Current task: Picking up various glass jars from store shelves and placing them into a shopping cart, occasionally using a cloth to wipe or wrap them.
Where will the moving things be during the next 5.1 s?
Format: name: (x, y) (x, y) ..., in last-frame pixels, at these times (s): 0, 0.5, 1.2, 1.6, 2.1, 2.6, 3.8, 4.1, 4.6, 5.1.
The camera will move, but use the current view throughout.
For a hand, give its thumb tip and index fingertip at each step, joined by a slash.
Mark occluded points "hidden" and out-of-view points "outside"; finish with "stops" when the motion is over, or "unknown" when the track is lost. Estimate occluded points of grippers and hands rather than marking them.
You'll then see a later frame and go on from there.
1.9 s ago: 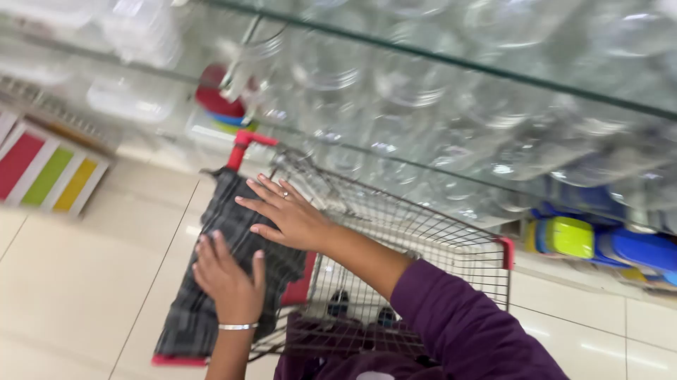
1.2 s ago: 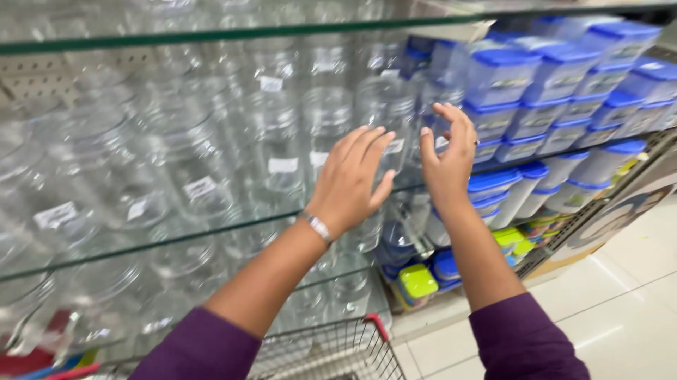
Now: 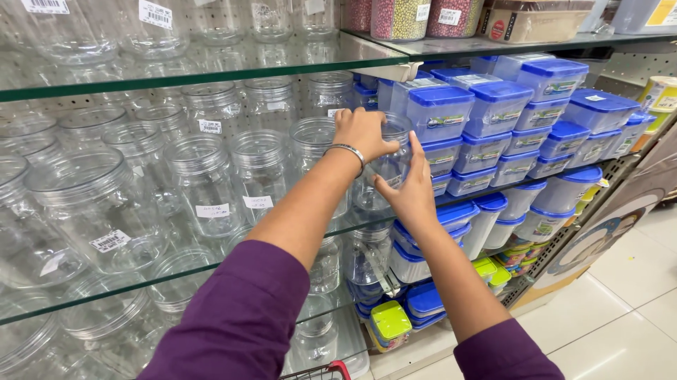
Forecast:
wide clear jar: (383, 169) (387, 164) (399, 269) outside outside outside stops
wide clear jar: (317, 158) (317, 158) (317, 158) hidden hidden hidden (320, 154) (337, 144) (343, 355) outside
left hand: (395, 150)/(381, 124) (416, 153)/(377, 113) (426, 319)/(383, 242) outside outside outside (314, 109)/(297, 115) (332, 114)/(312, 108) outside/(296, 349) outside
right hand: (374, 180)/(416, 133) (373, 173)/(438, 132) (431, 322)/(455, 246) outside outside outside (334, 108)/(344, 123) (358, 119)/(362, 130) (379, 366)/(383, 328) outside

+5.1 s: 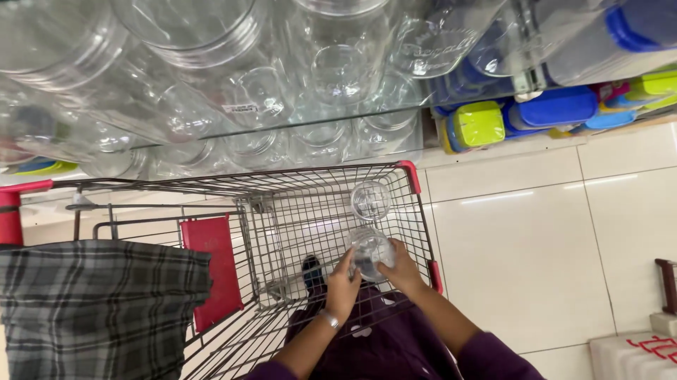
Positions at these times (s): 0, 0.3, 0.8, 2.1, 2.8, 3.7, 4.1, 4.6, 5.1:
wide clear jar: (370, 253) (376, 236) (372, 241) stops
slim clear jar: hidden hidden hidden outside (309, 222) (329, 209) (313, 218) stops
left hand: (360, 268)/(350, 244) (360, 247)/(360, 224) (362, 246)/(353, 218) outside (291, 229)/(281, 206) (321, 213)/(316, 197) (293, 176)/(288, 153) outside unknown
right hand: (376, 263)/(391, 238) (377, 248)/(396, 225) (379, 236)/(395, 215) outside (321, 224)/(327, 198) (345, 223)/(334, 191) (325, 182)/(319, 171) outside unknown

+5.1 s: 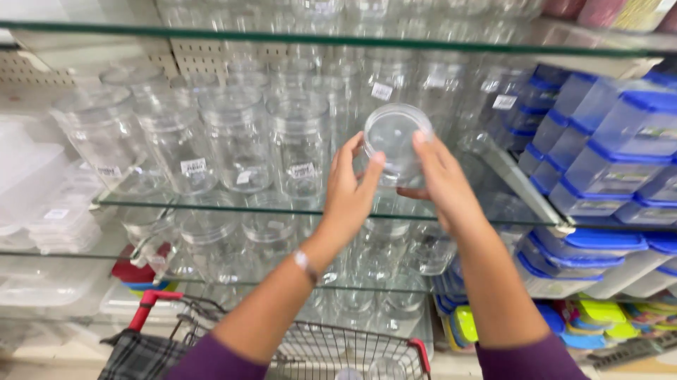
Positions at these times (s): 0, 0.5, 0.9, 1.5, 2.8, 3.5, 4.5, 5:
slim clear jar: (397, 146) outside outside outside hidden hidden outside outside
large clear jar: (299, 142) hidden hidden hidden (307, 167) outside outside hidden
left hand: (378, 157)/(360, 135) outside/(297, 373) outside outside (295, 186)/(275, 169) outside outside (251, 266)/(239, 253)
right hand: (421, 137)/(409, 130) outside/(339, 368) outside outside (345, 162)/(343, 157) outside/(308, 374) outside (272, 263)/(264, 259)

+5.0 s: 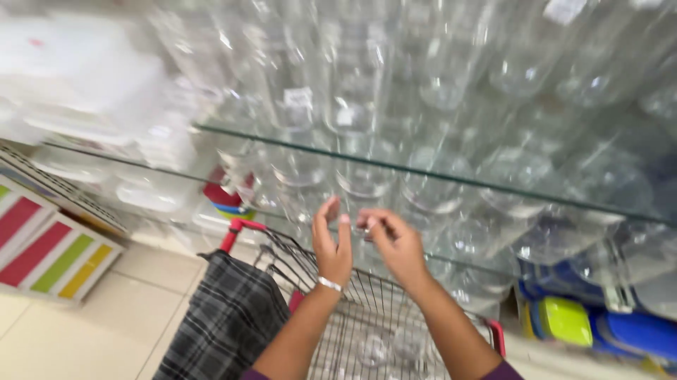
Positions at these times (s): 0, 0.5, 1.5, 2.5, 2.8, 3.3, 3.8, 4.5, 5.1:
large clear jar: (354, 79) (344, 85) (332, 353) (337, 332) (330, 329) stops
clear jar with label: (288, 82) (288, 82) hidden hidden hidden (271, 68) (289, 241) outside (325, 368)
left hand: (345, 218)/(333, 199) (335, 127)/(307, 105) (327, 357)/(312, 337) (343, 340)/(316, 325) (299, 256)/(301, 262) (262, 95)/(231, 72) (251, 273)/(238, 217) outside (328, 375)/(319, 379)
right hand: (372, 222)/(363, 214) (392, 94)/(393, 85) (348, 351)/(351, 332) (352, 333)/(353, 323) (308, 232)/(305, 236) (291, 36)/(302, 43) (310, 250)/(319, 195) outside/(338, 365) (336, 366)/(344, 357)

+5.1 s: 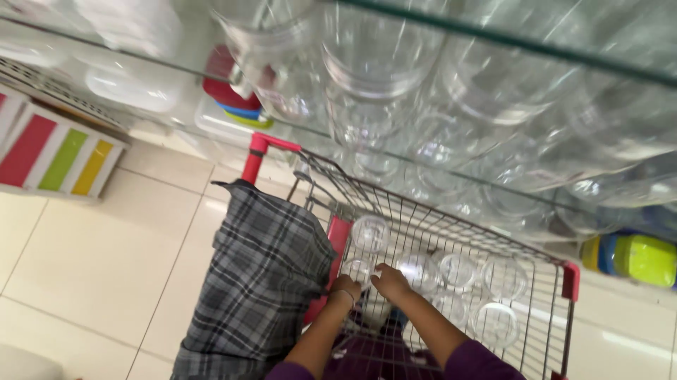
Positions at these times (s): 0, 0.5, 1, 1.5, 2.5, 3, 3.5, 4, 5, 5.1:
large clear jar: hidden hidden hidden (349, 305) (347, 324) hidden hidden hidden (347, 320) (347, 320)
slim clear jar: outside outside outside outside outside outside outside outside (422, 315) (415, 331)
left hand: (358, 279)/(349, 281) outside outside (346, 321)/(303, 262) (339, 332)/(324, 308) (381, 242)/(385, 253) outside outside (410, 310)/(389, 286) (407, 325)/(409, 311)
right hand: (372, 277)/(377, 268) outside outside (376, 282)/(383, 229) (363, 339)/(361, 310) (383, 221)/(370, 215) outside outside (449, 311)/(433, 288) (435, 322)/(427, 303)

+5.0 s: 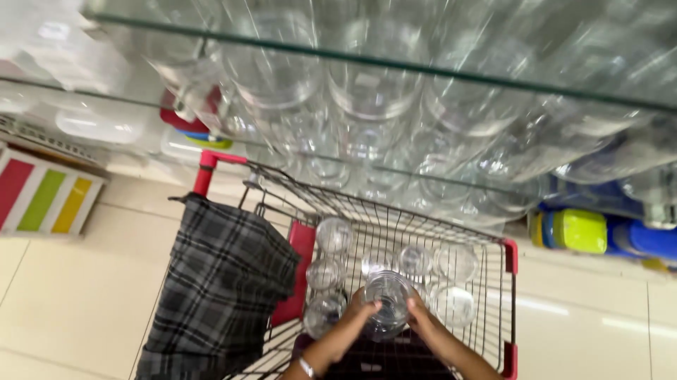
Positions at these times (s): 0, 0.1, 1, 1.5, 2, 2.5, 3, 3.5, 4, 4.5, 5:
slim clear jar: (387, 303) (384, 319) (367, 325) hidden hidden hidden hidden hidden (351, 330) (351, 330) hidden
slim clear jar: outside outside outside outside outside outside (516, 129) (413, 328) (399, 350) (393, 340) hidden
left hand: (379, 301)/(362, 283) (378, 316)/(383, 304) (363, 332)/(358, 300) (396, 193)/(397, 208) outside outside (412, 135)/(443, 96) (404, 324)/(397, 297) (389, 368)/(383, 332) (378, 345)/(378, 320) (328, 181)/(332, 198)
right hand: (411, 296)/(402, 280) (403, 309)/(399, 295) (375, 329)/(377, 304) (472, 173)/(460, 172) outside outside (603, 140)/(571, 90) (437, 327)/(429, 309) (397, 360)/(410, 336) (402, 354)/(414, 345) (402, 185)/(386, 183)

